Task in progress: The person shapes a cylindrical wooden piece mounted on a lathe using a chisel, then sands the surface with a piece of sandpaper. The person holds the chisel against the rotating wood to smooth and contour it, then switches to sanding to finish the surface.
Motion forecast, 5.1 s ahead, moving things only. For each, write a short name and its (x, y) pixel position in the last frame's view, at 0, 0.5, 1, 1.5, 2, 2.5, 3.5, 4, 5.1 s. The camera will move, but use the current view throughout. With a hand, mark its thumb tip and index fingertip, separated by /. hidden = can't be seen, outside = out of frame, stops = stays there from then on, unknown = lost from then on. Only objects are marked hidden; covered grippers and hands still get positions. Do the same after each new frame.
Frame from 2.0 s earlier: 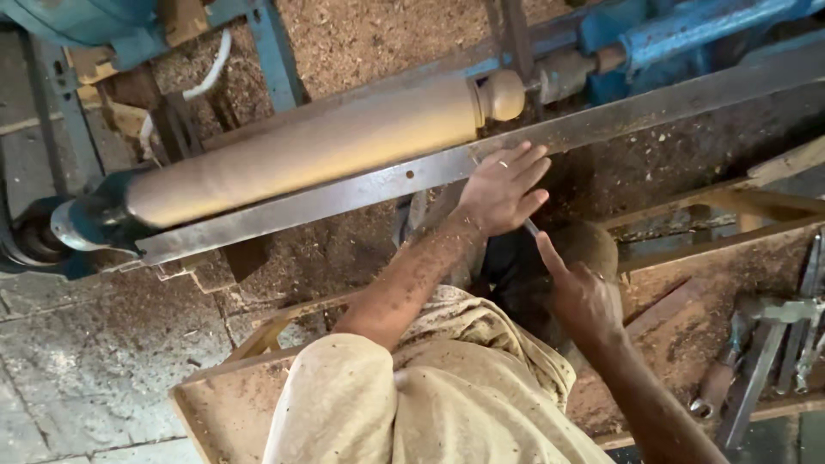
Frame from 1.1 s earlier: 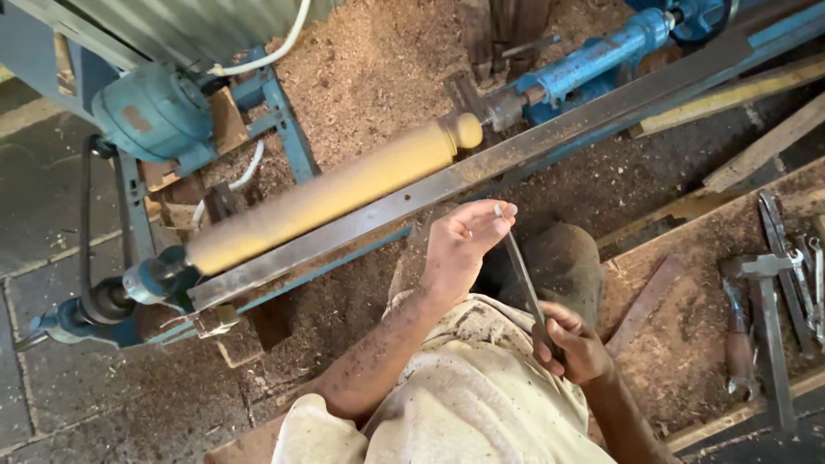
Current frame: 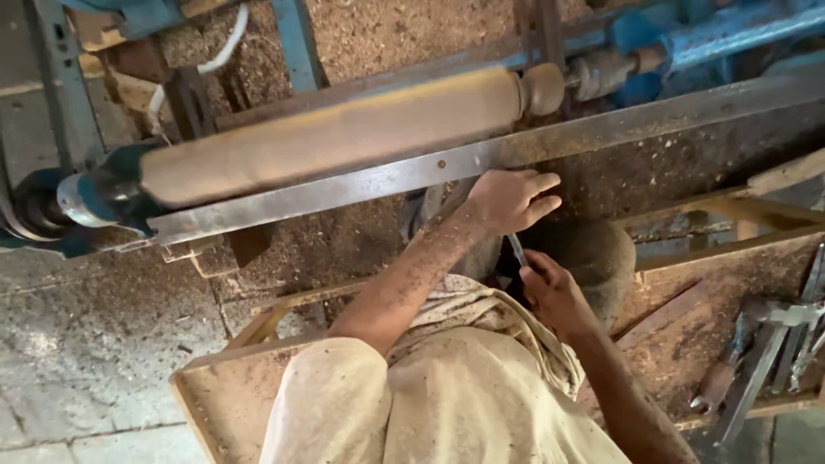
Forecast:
narrow pointed steel chisel: (517, 249) (582, 271) (563, 264) (556, 241) (529, 216) (524, 227) (656, 312) (673, 310) (673, 310)
reddish sandpaper strip: (661, 316) (661, 316) (661, 316) (661, 316) (661, 316) (661, 316) (661, 316) (642, 258) (526, 125)
left hand: (553, 207)/(552, 187) (674, 218)/(696, 181) (534, 199)/(540, 175) (525, 202)/(513, 151) (552, 203)/(548, 166) (542, 208)/(547, 178) (593, 308)/(598, 280) (612, 220)/(656, 209) (504, 80)/(504, 72)
right hand: (524, 269)/(514, 255) (591, 297)/(580, 282) (565, 296)/(581, 282) (568, 291)/(583, 276) (542, 257)/(538, 221) (548, 281)/(532, 234) (614, 305)/(648, 301) (630, 271)/(625, 259) (506, 105)/(509, 112)

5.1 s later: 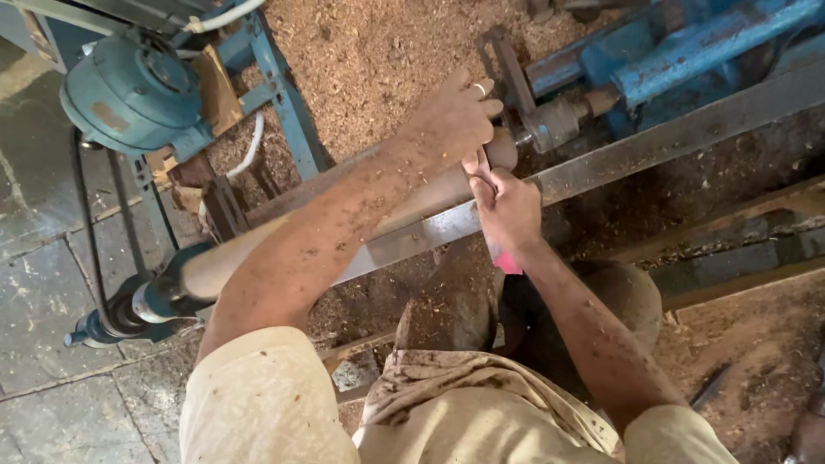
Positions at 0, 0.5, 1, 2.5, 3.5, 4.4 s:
reddish sandpaper strip: (492, 206) (490, 208) (488, 211) (492, 215) (499, 227) (497, 225)
left hand: (470, 157)/(469, 148) (472, 143)/(469, 141) (470, 151)/(471, 140) (466, 163)/(463, 160) (466, 160)/(468, 161) (460, 179)/(460, 174)
right hand: (476, 181)/(484, 182) (477, 176)/(486, 183) (477, 175)/(481, 166) (486, 192)/(488, 185) (491, 184)/(484, 170) (489, 190)/(481, 169)

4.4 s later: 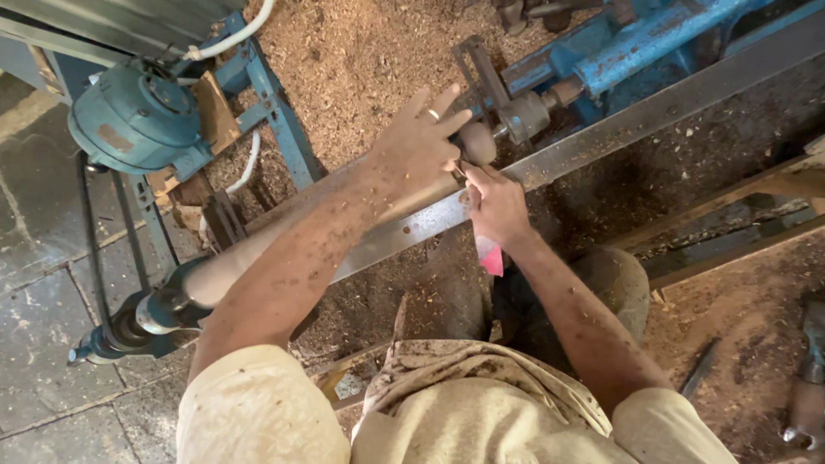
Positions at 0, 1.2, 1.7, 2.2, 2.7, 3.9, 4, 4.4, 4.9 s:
reddish sandpaper strip: (481, 217) (471, 203) (473, 204) (485, 197) (484, 199) (468, 176) (466, 185) (479, 194) (481, 193)
left hand: (443, 175)/(443, 171) (462, 140)/(468, 127) (465, 136)/(475, 126) (468, 142)/(469, 130) (464, 143)/(470, 129) (486, 142)/(467, 144) (482, 157)/(470, 149) (465, 146)/(459, 126) (459, 140)/(460, 109)
right hand: (471, 185)/(462, 165) (469, 166)/(483, 173) (475, 165)/(485, 165) (476, 163)/(490, 169) (478, 165)/(492, 174) (488, 190)/(485, 157) (481, 196)/(481, 163) (467, 208)/(488, 169) (449, 200)/(469, 173)

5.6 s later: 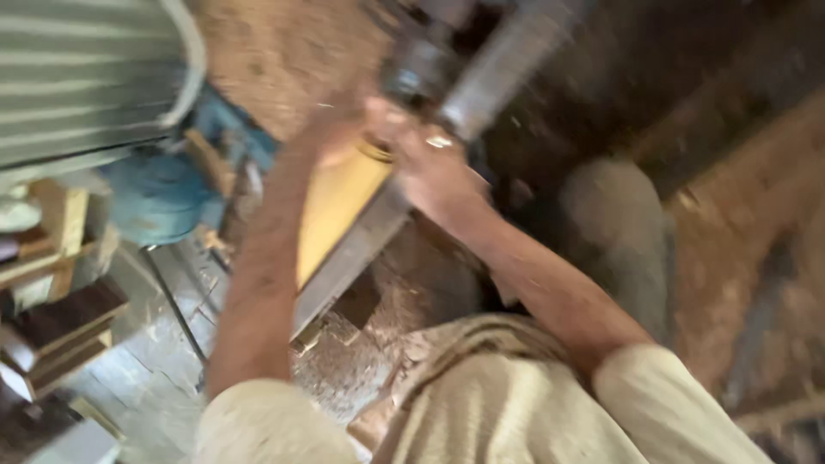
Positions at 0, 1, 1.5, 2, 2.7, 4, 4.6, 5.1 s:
reddish sandpaper strip: (419, 135) (289, 208) (225, 247) (141, 273) (265, 257) hidden (568, 324) outside
wide flat steel chisel: hidden hidden hidden hidden hidden hidden (774, 257) (792, 387)
left hand: (364, 116)/(378, 100) (385, 112)/(385, 105) (374, 117)/(373, 100) (379, 106)/(376, 92) (368, 99)/(370, 93) (469, 335)/(466, 321) (497, 296)/(484, 286) (539, 323)/(533, 310)
right hand: (406, 153)/(381, 115) (410, 119)/(403, 108) (397, 135)/(414, 134) (401, 126)/(423, 136) (392, 136)/(406, 132) (483, 63)/(494, 48) (757, 254)/(776, 248) (588, 357)/(588, 306)

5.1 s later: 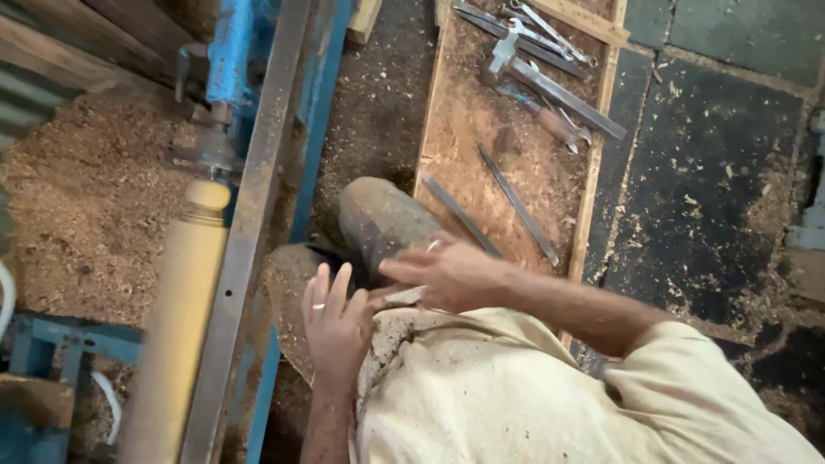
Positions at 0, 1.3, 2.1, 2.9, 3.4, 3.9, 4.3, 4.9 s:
reddish sandpaper strip: (397, 296) (449, 236) (379, 407) (415, 394) stops
wide flat steel chisel: (518, 206) (453, 220) (371, 387) (336, 442) outside outside outside outside
left hand: (372, 299)/(359, 291) outside outside outside outside outside (193, 458)/(189, 429) (174, 455)/(155, 440)
right hand: (421, 294)/(390, 256) (459, 253)/(489, 223) (388, 361)/(407, 339) (376, 414)/(384, 399) outside (292, 462)/(299, 453) (293, 452)/(296, 447) outside/(253, 436)

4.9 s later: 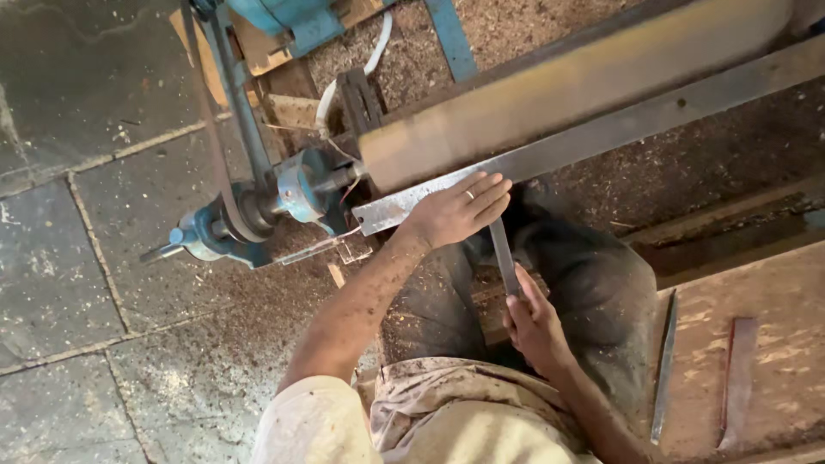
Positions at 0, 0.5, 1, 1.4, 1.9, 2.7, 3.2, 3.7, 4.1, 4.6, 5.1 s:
wide flat steel chisel: (504, 258) (504, 250) (499, 249) (500, 243) (500, 240) (498, 236) (492, 234) (490, 233) (493, 230) (492, 244) (473, 226)
left hand: (484, 215)/(505, 195) (483, 209)/(504, 187) (477, 208)/(500, 181) (482, 205)/(503, 181) (479, 200)/(501, 179) (471, 195)/(495, 174) (461, 194)/(480, 176) (458, 196)/(479, 175) (455, 198)/(471, 173) (373, 285)/(367, 250) (410, 225)/(436, 198)
right hand: (509, 300)/(512, 266) (505, 290)/(510, 258) (504, 289)/(509, 256) (504, 287)/(508, 252) (507, 283)/(510, 247) (506, 281)/(506, 244) (502, 279)/(503, 243) (508, 275)/(504, 237) (517, 267)/(510, 232) (503, 284)/(505, 249) (474, 266)/(477, 234)

